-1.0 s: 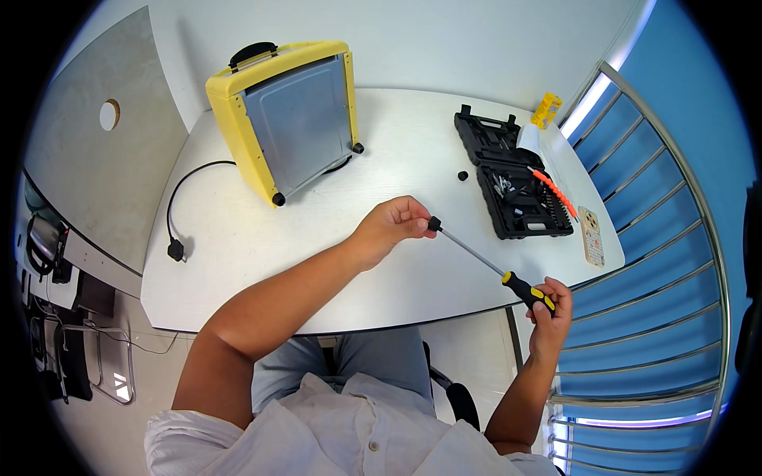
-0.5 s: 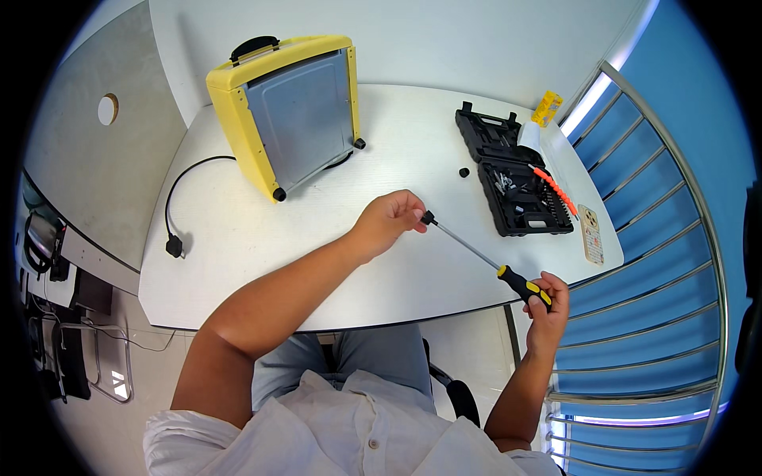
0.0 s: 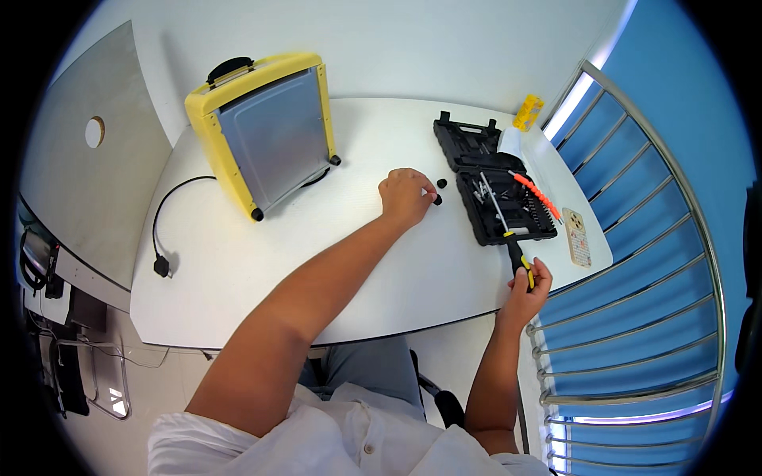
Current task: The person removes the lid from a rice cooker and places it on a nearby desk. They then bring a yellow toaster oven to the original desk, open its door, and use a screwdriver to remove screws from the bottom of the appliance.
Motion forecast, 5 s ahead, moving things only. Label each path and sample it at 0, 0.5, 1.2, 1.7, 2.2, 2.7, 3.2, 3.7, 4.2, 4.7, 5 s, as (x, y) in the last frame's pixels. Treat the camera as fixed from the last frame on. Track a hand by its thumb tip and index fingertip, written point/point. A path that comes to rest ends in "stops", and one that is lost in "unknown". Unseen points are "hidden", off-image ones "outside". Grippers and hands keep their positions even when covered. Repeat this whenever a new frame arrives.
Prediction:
black and yellow screwdriver: (511, 239) (502, 244) (376, 271) (331, 273) (315, 265) (309, 266) (323, 261) (320, 262) (335, 262) (332, 264) (316, 264)
left hand: (430, 197)/(431, 197) (427, 192)/(430, 185) (257, 226)/(267, 208) (260, 223)/(270, 206) (255, 222)/(264, 206) (256, 220)/(264, 205) (260, 221)/(267, 205) (263, 221)/(269, 206) stops
right hand: (520, 270)/(533, 259) (513, 274)/(527, 262) (400, 307)/(394, 276) (356, 308)/(353, 278) (347, 302)/(337, 270) (343, 304)/(330, 271) (350, 289)/(350, 264) (350, 293)/(350, 254) (357, 286)/(364, 256) (364, 285)/(363, 257) (351, 300)/(348, 259)

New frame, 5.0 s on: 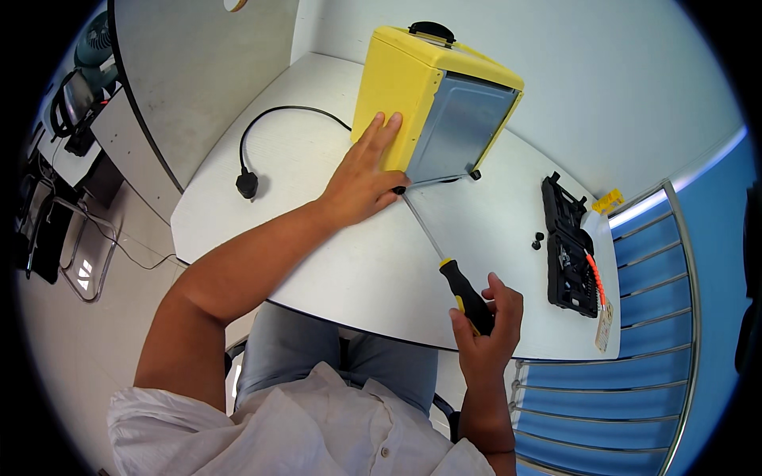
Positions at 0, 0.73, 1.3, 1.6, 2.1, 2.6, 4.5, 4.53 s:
black and yellow screwdriver: (448, 267) (429, 271) (440, 266) (434, 276) (432, 277) (436, 272) (438, 266) (439, 267)
left hand: (390, 197)/(402, 184) (389, 197)/(396, 185) (387, 197)/(395, 186) (383, 193)/(397, 185) (387, 193)/(392, 185) (389, 206)/(406, 182) (445, 282)/(457, 280) (444, 281)/(457, 280)
right hand: (462, 312)/(490, 278) (463, 349)/(464, 304) (469, 327)/(469, 297) (453, 327)/(464, 292) (463, 320)/(467, 294) (447, 317)/(475, 289) (482, 314)/(476, 287) (479, 315)/(478, 287)

